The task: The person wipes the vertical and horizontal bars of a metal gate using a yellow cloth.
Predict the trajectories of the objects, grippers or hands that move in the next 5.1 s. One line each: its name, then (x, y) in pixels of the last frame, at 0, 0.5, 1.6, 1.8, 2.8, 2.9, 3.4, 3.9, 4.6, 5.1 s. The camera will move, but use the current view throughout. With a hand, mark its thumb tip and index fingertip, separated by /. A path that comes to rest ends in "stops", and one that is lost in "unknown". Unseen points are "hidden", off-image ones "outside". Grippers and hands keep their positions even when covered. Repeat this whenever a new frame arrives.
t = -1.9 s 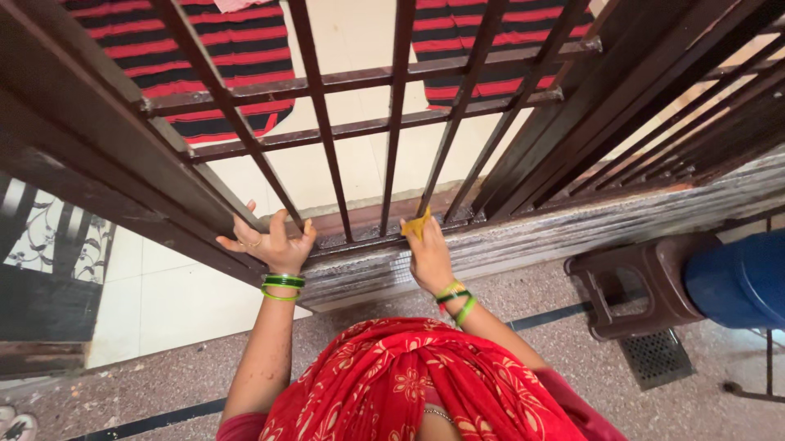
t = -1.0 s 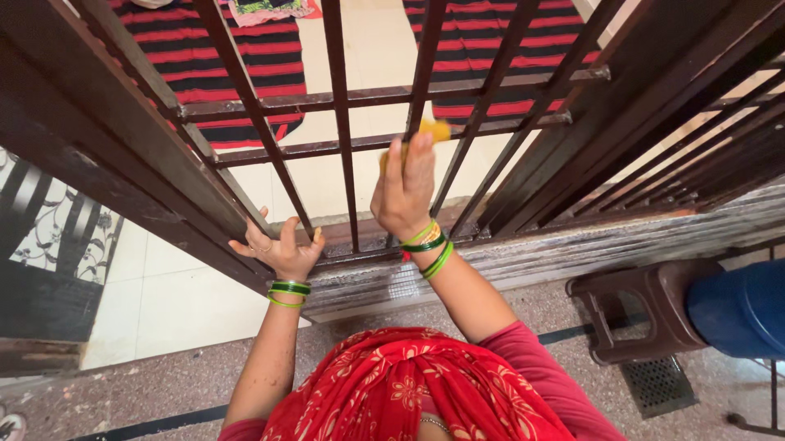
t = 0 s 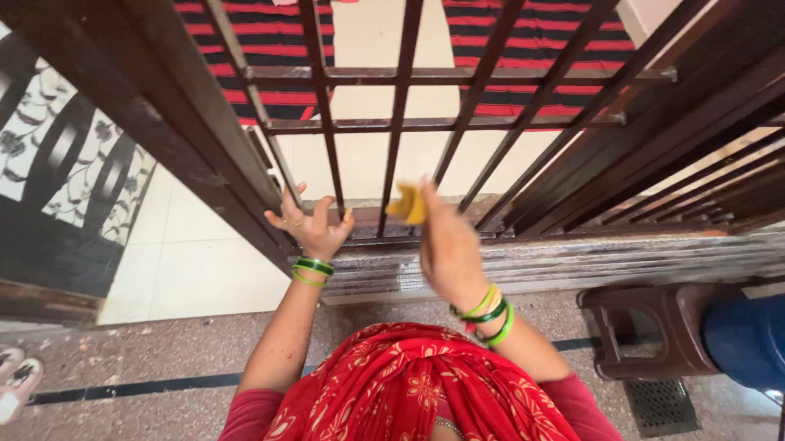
yellow cloth: (407, 205) (375, 113) (379, 242) (384, 281) (368, 285) (371, 274) (346, 268) (263, 144) (334, 199) (304, 241)
left hand: (349, 208)/(332, 200) (348, 210)/(335, 206) (344, 210)/(318, 200) (374, 279)/(358, 261) (349, 277)/(344, 269) (348, 277)/(340, 262) (333, 261)/(323, 231) (299, 110)/(269, 54) (332, 211)/(335, 193) (304, 241)/(268, 223)
right hand: (428, 222)/(428, 181) (375, 139)/(396, 104) (393, 266)/(383, 243) (398, 283)/(389, 263) (384, 295)/(383, 289) (396, 282)/(396, 277) (392, 273)/(386, 250) (448, 137)/(487, 97) (492, 134)/(492, 99) (494, 134)/(493, 100)

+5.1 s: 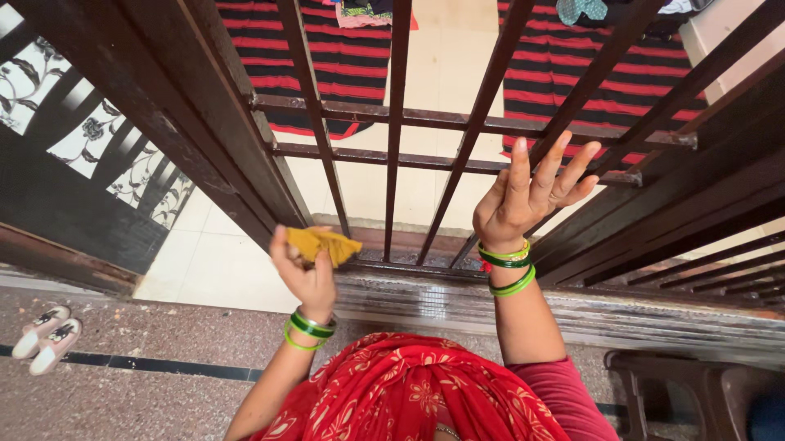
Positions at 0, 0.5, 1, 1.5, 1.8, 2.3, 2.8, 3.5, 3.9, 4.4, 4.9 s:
yellow cloth: (321, 245) (311, 211) (350, 182) (350, 216) (356, 229) (342, 184) (356, 226) (328, 238) (280, 125) (320, 142) (354, 221)
left hand: (321, 245)/(290, 223) (308, 216)/(278, 194) (344, 187)/(327, 166) (348, 218)/(343, 199) (362, 230)/(353, 211) (319, 177)/(353, 166) (332, 217)/(352, 207) (321, 244)/(319, 234) (297, 135)/(285, 125) (334, 176)/(343, 148) (342, 229)/(341, 209)
right hand: (517, 168)/(519, 134) (519, 168)/(518, 136) (519, 167)/(520, 135) (522, 168)/(519, 137) (522, 168)/(518, 139) (520, 163)/(514, 133) (511, 171)/(496, 147) (507, 169)/(495, 151) (510, 165)/(501, 145) stops

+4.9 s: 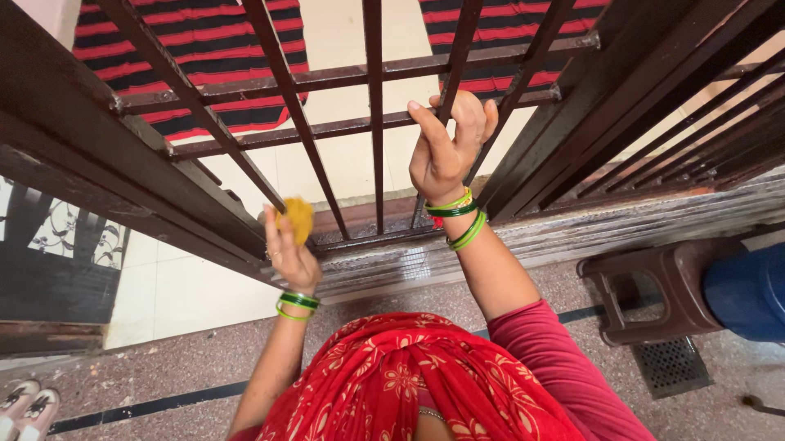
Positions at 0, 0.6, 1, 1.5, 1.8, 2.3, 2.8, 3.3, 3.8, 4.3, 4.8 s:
yellow cloth: (297, 220) (266, 188) (295, 223) (310, 235) (269, 182) (293, 219) (317, 239) (257, 252) (176, 150) (261, 234) (180, 229)
left hand: (288, 231)/(279, 213) (233, 174)/(256, 162) (277, 211)/(293, 200) (302, 234)/(312, 228) (264, 186)/(250, 158) (280, 224)/(299, 203) (311, 245)/(307, 229) (232, 249)/(222, 248) (190, 165)/(175, 141) (258, 244)/(258, 234) (182, 238)/(177, 239)

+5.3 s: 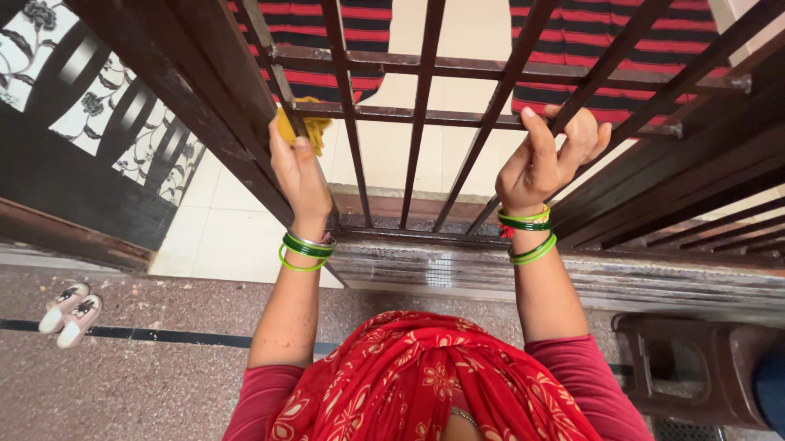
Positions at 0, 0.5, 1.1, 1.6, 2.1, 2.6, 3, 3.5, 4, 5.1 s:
yellow cloth: (303, 124) (332, 195) (321, 203) (286, 115) (322, 196) (288, 189) (285, 109) (336, 94) (340, 149) (349, 205)
left hand: (300, 134)/(294, 103) (344, 199)/(330, 187) (333, 213)/(314, 192) (294, 127)/(266, 98) (330, 197)/(315, 185) (289, 200)/(286, 183) (286, 126)/(300, 114) (342, 124)/(355, 106) (339, 163)/(343, 163) (354, 217)/(348, 219)
right hand: (535, 130)/(526, 111) (534, 131)/(526, 111) (534, 129)/(522, 112) (531, 131)/(519, 109) (532, 130)/(521, 110) (523, 124)/(507, 108) (506, 119)/(491, 101) (483, 120)/(480, 95) (487, 117)/(480, 95) (494, 112)/(485, 94)

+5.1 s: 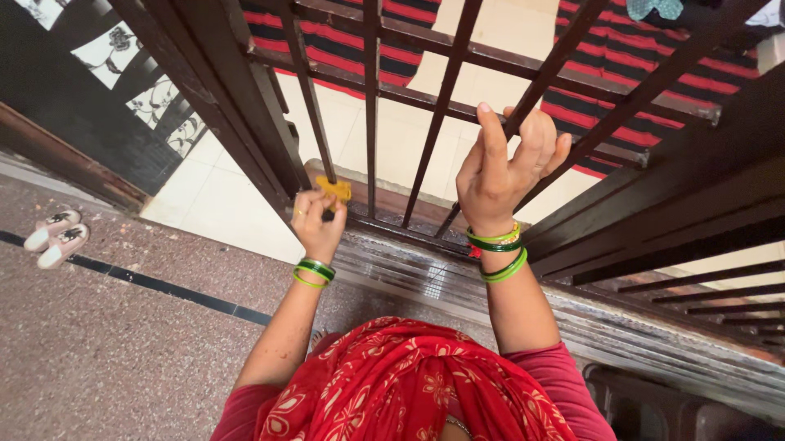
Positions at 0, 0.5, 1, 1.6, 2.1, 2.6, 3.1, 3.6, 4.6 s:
yellow cloth: (334, 189) (321, 151) (312, 122) (336, 201) (355, 134) (374, 157) (372, 212) (404, 161) (408, 225)
left hand: (337, 203)/(330, 203) (324, 163)/(315, 163) (321, 136)/(308, 135) (341, 213)/(331, 212) (345, 151)/(347, 135) (376, 166)/(365, 162) (376, 215)/(364, 213) (390, 177)/(394, 165) (409, 232)/(400, 229)
right hand: (491, 124)/(484, 103) (493, 126)/(482, 103) (495, 130)/(482, 108) (493, 128)/(483, 103) (489, 129)/(481, 104) (490, 126)/(484, 104) (486, 126)/(482, 104) (480, 130)/(481, 103) (470, 135)/(484, 104)

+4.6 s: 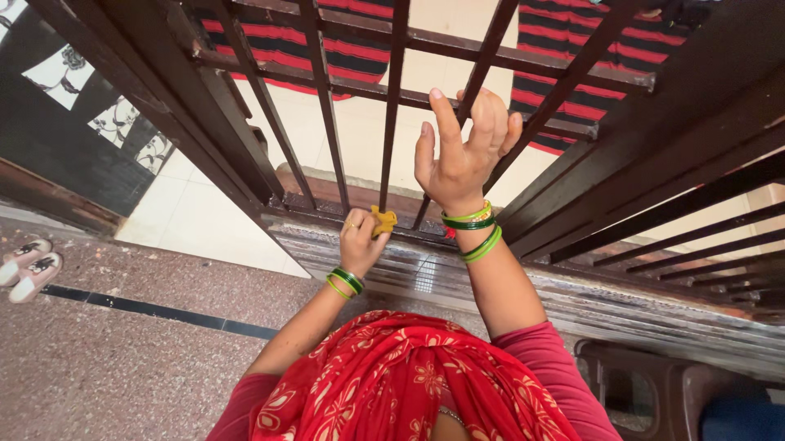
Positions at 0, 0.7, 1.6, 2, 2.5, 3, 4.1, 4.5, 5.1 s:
yellow cloth: (384, 220) (390, 127) (377, 220) (373, 239) (508, 174) (484, 196) (588, 178) (518, 211) (487, 230)
left hand: (385, 227)/(376, 224) (392, 137)/(381, 127) (376, 227)/(369, 219) (369, 246)/(364, 233) (345, 162)/(322, 135) (352, 149)/(349, 133) (347, 141)/(344, 130) (345, 140)/(346, 131) (346, 138)/(344, 137)
right hand: (427, 123)/(435, 91) (427, 124)/(433, 92) (423, 138)/(433, 100) (375, 263)/(375, 240) (509, 187)/(525, 174) (477, 188)/(491, 193) (576, 168)/(614, 157) (515, 200)/(524, 195) (479, 228)/(497, 213)

